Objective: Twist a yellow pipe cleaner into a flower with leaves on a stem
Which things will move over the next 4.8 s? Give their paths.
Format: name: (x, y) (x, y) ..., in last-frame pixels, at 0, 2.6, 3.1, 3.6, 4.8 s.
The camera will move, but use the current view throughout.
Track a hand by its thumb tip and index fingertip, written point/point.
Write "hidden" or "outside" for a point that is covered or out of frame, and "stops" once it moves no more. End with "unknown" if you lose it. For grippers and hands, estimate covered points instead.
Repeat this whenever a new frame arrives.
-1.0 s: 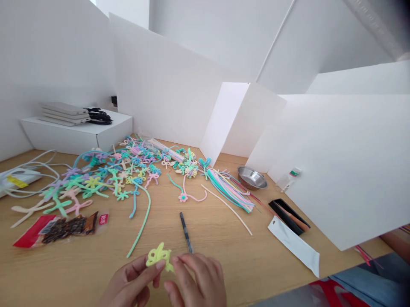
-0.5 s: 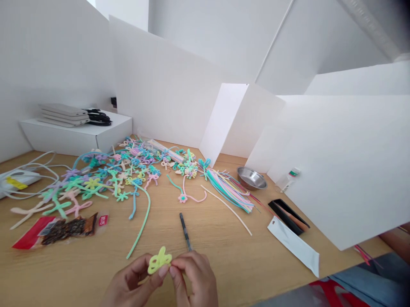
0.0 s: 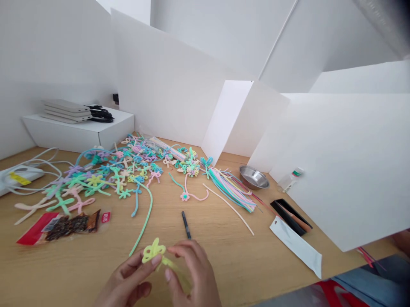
yellow pipe cleaner flower: (154, 252) (158, 256) (159, 257) (161, 247) (161, 248)
right hand: (172, 265)/(168, 255) (177, 262)/(173, 254) (174, 260)/(166, 268) (174, 258)/(172, 250) (172, 257)/(167, 262)

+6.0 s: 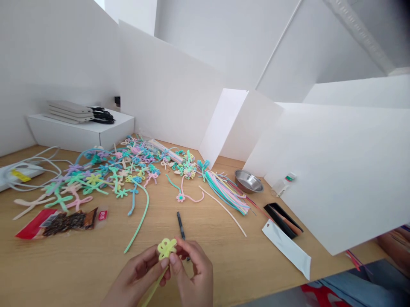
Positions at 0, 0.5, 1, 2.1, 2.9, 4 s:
yellow pipe cleaner flower: (167, 248) (165, 249) (160, 261) (162, 256) (165, 256) (155, 236)
left hand: (174, 259)/(180, 250) (169, 254)/(170, 262) (168, 258)/(166, 265) (166, 253)/(165, 262) (171, 255)/(171, 262) (156, 241)/(152, 236)
right hand: (175, 254)/(174, 241) (178, 254)/(172, 247) (174, 260)/(163, 257) (173, 248)/(175, 265) (171, 253)/(172, 260) (154, 274)/(152, 277)

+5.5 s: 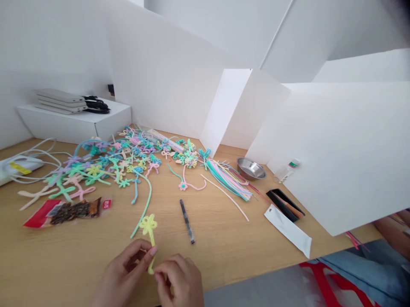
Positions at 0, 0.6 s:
yellow pipe cleaner flower: (149, 226) (139, 234)

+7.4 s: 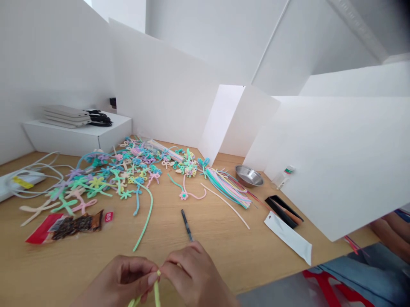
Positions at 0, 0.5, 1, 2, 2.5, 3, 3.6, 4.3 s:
yellow pipe cleaner flower: (156, 283) (154, 288) (136, 280) (172, 249) (169, 250) (177, 253) (175, 241) (174, 250)
left hand: (164, 281)/(160, 289) (140, 278)/(164, 265) (151, 242)/(152, 251) (148, 273)/(157, 262) (153, 274)/(157, 270) (154, 264)/(152, 273) (161, 257)/(159, 253) (163, 270)/(160, 277)
right hand: (166, 277)/(160, 274) (164, 263)/(164, 269) (163, 267)/(156, 265) (161, 270)/(157, 274) (168, 264)/(164, 268) (160, 263)/(161, 263) (165, 261)/(158, 267) (166, 282)/(163, 282)

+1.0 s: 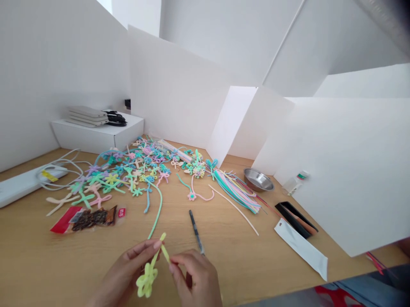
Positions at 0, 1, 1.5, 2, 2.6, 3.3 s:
yellow pipe cleaner flower: (148, 277) (182, 250) (179, 251) (188, 254) (185, 242) (184, 251)
left hand: (163, 240)/(163, 249) (159, 271)/(168, 261) (164, 273)/(168, 269) (166, 263)/(164, 272) (171, 257)/(169, 252) (174, 270)/(170, 276)
right hand: (174, 267)/(167, 264) (171, 270)/(167, 273) (179, 264)/(174, 268) (172, 263)/(172, 263) (175, 261)/(169, 266) (176, 283)/(173, 283)

